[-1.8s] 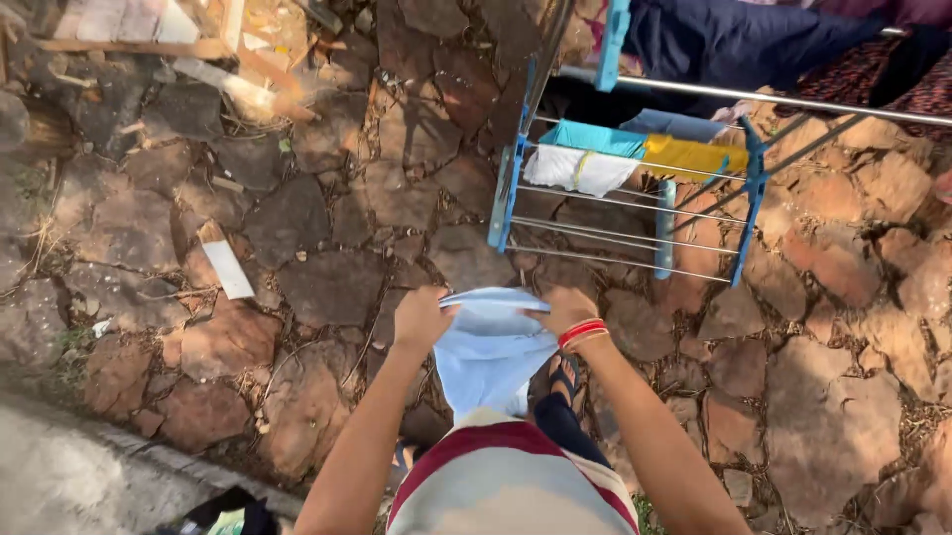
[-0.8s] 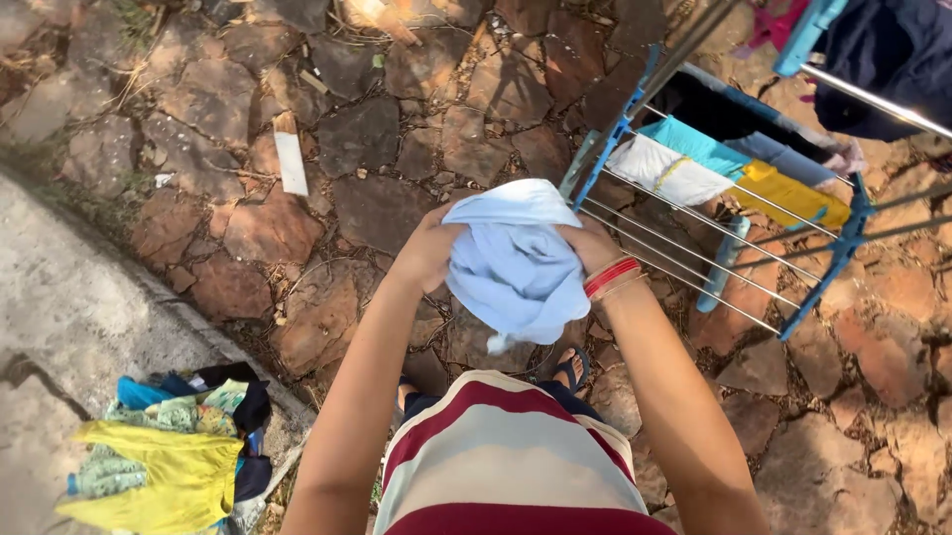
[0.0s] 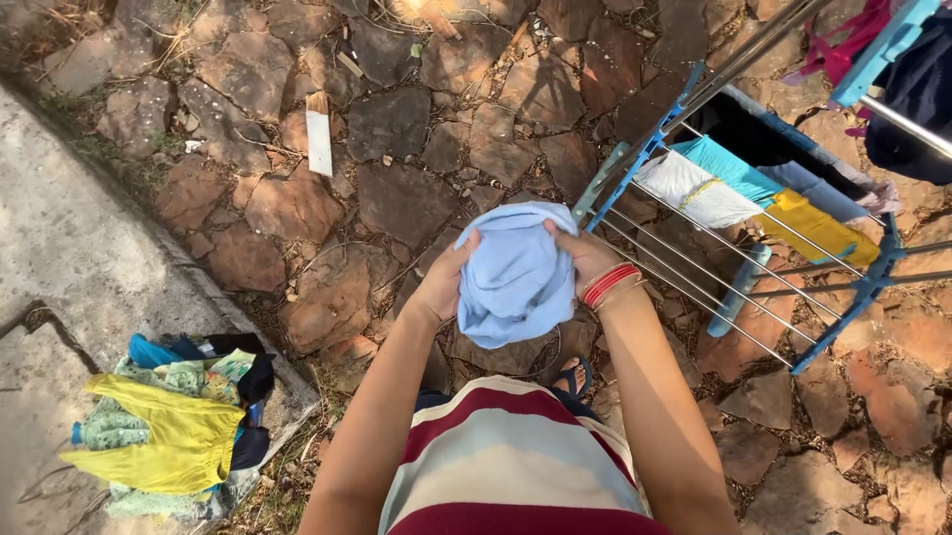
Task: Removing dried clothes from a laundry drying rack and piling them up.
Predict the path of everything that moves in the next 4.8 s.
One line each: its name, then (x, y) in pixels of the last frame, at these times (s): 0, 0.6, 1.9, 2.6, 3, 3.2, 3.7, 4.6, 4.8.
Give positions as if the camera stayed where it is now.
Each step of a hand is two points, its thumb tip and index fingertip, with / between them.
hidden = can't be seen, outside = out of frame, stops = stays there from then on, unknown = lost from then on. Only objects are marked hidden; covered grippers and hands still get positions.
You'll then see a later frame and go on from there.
light blue baby garment: (515, 275) (518, 276) (532, 236) (527, 243) (523, 275) (534, 275) (534, 263) (557, 243) (778, 242)
left hand: (474, 231)/(504, 230) (506, 252)/(536, 249) (540, 222)/(540, 206) (510, 214)/(510, 208) (500, 228)/(509, 232) (515, 244)/(522, 235) (517, 219)/(518, 231) (614, 308)/(654, 283) (679, 291)/(740, 228)
right hand: (552, 223)/(538, 226) (576, 241)/(577, 220) (607, 260)/(600, 254) (582, 249)/(552, 233) (568, 284)/(531, 267) (603, 264)/(562, 248) (582, 271)/(546, 264) (572, 284)/(607, 261) (837, 229)/(779, 232)

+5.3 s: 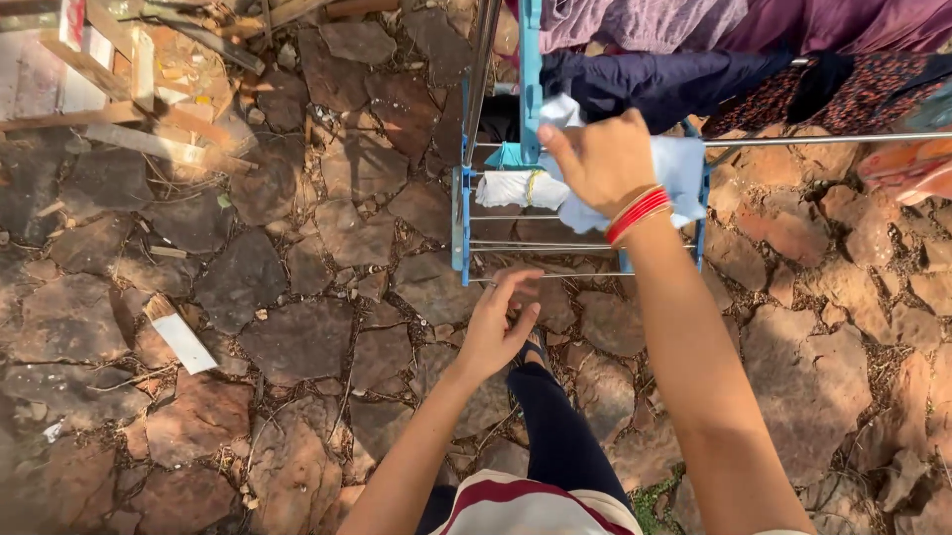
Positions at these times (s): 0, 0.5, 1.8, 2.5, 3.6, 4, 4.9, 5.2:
light blue baby garment: (647, 178) (584, 177) stops
white printed baby shirt with yellow trim: (522, 189) (522, 189) (411, 317) (377, 367) (306, 440) (308, 399) (259, 402) (185, 434)
left hand: (538, 305)/(539, 273) (472, 264)/(473, 247) (413, 321)/(403, 326) (341, 347)/(385, 346) (295, 415)/(291, 403) (279, 412)/(289, 402) (189, 424)/(194, 418) (177, 444)/(171, 432)
right hand: (540, 136)/(556, 139) (497, 256)/(495, 246) (474, 348)/(454, 327) (403, 310)/(396, 312) (324, 372)/(320, 373) (341, 331)/(339, 338) (297, 317)/(294, 311) (290, 390)/(251, 357)

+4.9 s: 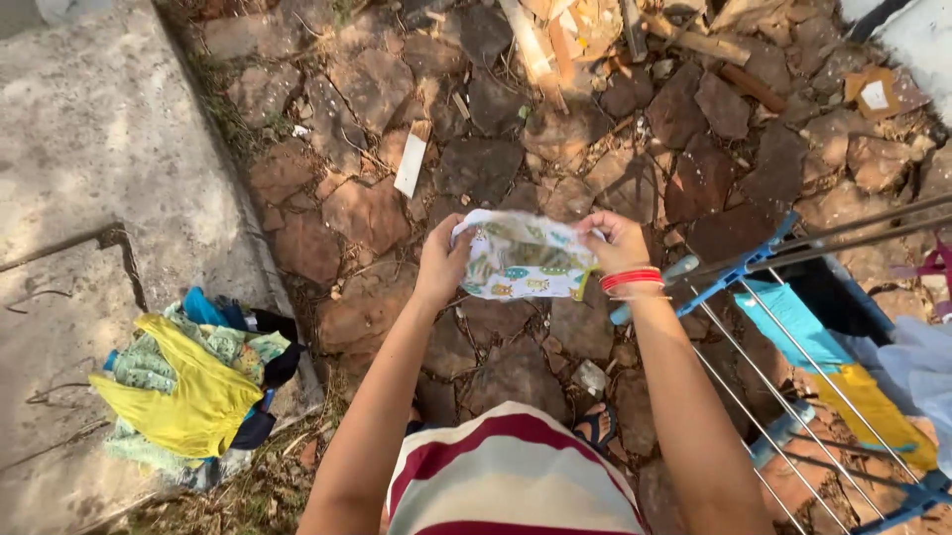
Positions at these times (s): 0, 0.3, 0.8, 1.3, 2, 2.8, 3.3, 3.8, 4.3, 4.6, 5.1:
white printed baby shirt with yellow trim: (527, 257) (501, 227) (494, 300) (497, 281) (494, 300) (495, 296) (490, 310) (495, 315) (520, 273) (526, 250) (529, 288)
left hand: (473, 222)/(470, 221) (482, 226)/(481, 216) (445, 253)/(448, 239) (452, 274)/(454, 245) (494, 299)/(483, 272) (476, 283)/(450, 273) (472, 281)/(469, 266) (467, 267)/(458, 252) (425, 213)/(429, 211) (390, 196)/(389, 196) (527, 276)/(542, 228)
right hand: (578, 235)/(577, 229) (532, 270)/(535, 226) (531, 284)/(515, 268) (538, 282)/(542, 274) (533, 260)/(526, 255) (506, 289)/(516, 277) (501, 290)/(487, 283) (516, 278)/(495, 276) (563, 302)/(572, 286) (578, 252)/(579, 251) (553, 287)/(535, 252)

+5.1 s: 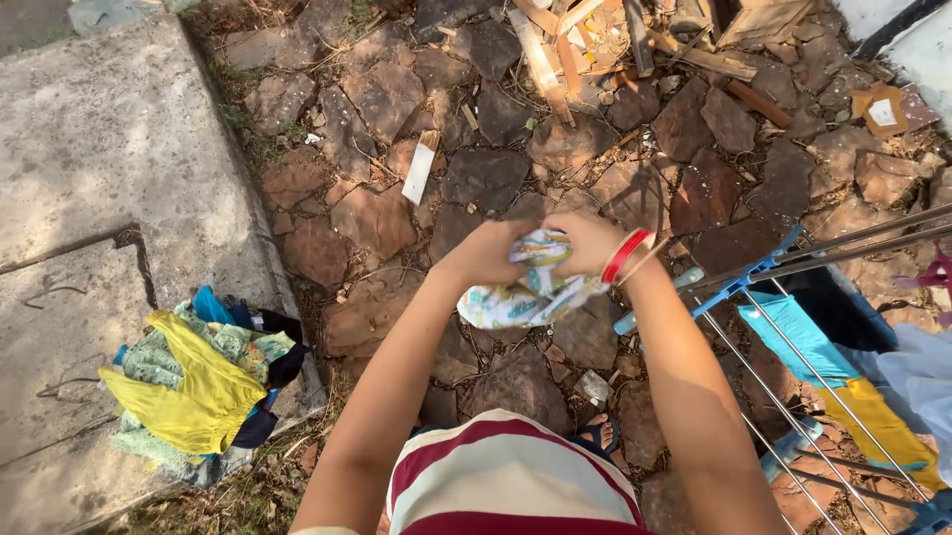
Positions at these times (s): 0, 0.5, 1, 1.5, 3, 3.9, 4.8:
white printed baby shirt with yellow trim: (528, 285) (485, 260) (473, 275) (478, 288) (491, 295) (506, 327) (545, 291)
left hand: (525, 273)/(541, 227) (456, 269)/(473, 248) (426, 244)/(434, 239) (458, 263)/(460, 250) (479, 299)/(470, 283) (513, 298)/(516, 293) (452, 229)/(450, 246)
right hand: (552, 285)/(534, 251) (524, 246)/(527, 223) (511, 250)/(510, 244) (498, 271)/(501, 253) (510, 292)/(508, 282) (518, 328)/(499, 313) (627, 270)/(615, 280)

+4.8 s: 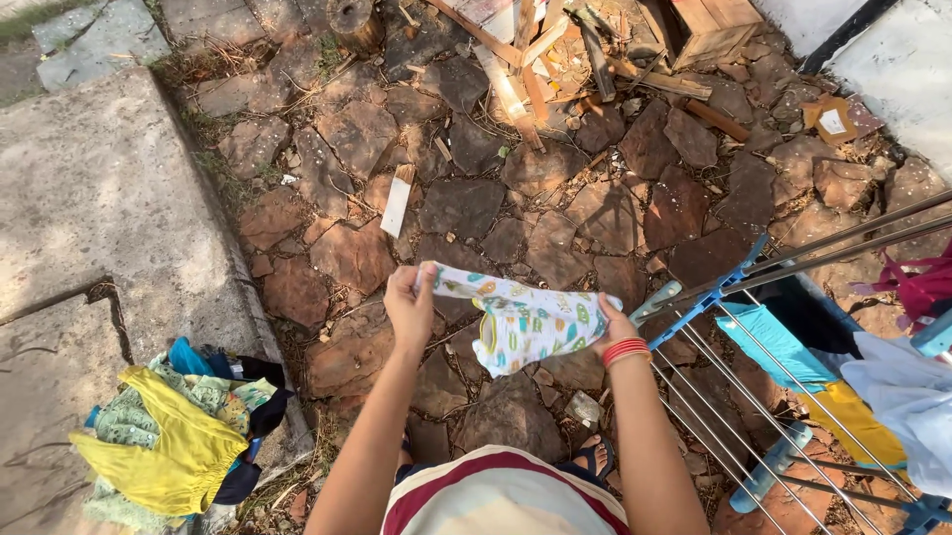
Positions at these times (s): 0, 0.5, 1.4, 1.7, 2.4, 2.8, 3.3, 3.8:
white printed baby shirt with yellow trim: (528, 320) (526, 265) (476, 337) (479, 325) (528, 352) (518, 309) (487, 294) (458, 403)
left hand: (431, 266)/(430, 282) (375, 192)/(387, 196) (474, 301)/(470, 281) (441, 306)/(445, 302) (476, 330)/(478, 323) (473, 311)/(468, 296) (437, 262)/(430, 251) (410, 365)/(412, 351)
right hand: (607, 292)/(597, 303) (598, 260)/(592, 253) (536, 324)/(534, 237) (553, 299)/(544, 280) (593, 314)/(576, 302) (594, 289)/(582, 273) (567, 239)/(567, 239) (515, 344)/(516, 336)

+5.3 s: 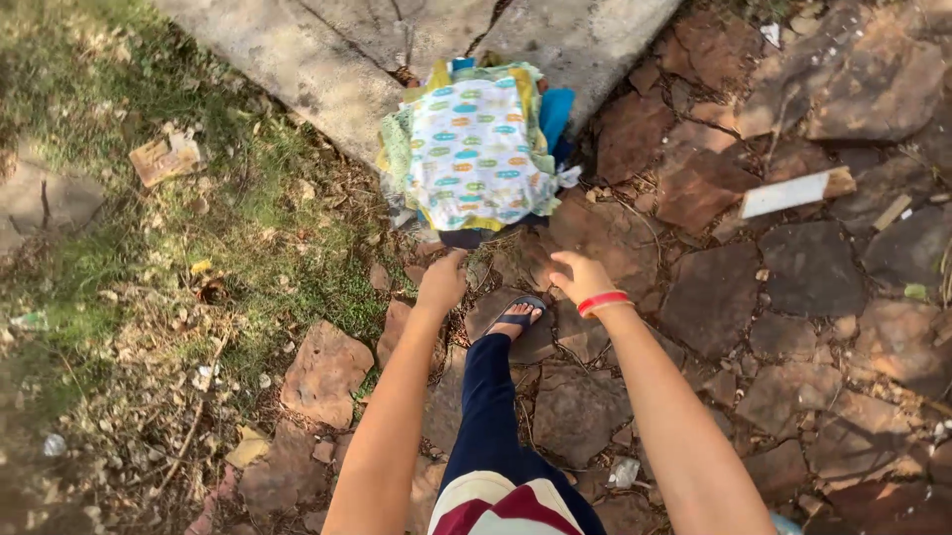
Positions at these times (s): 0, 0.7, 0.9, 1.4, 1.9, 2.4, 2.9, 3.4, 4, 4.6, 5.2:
light blue baby garment: outside outside outside outside outside outside outside outside (778, 518) (610, 367) (537, 129)
left hand: (461, 268)/(460, 248) outside outside outside outside outside outside outside (761, 475)/(762, 473) (530, 349)/(521, 340) (415, 146)/(434, 140)
right hand: (554, 276)/(555, 254) outside outside outside outside outside outside outside outside (681, 446)/(675, 439) (665, 137)/(649, 125)

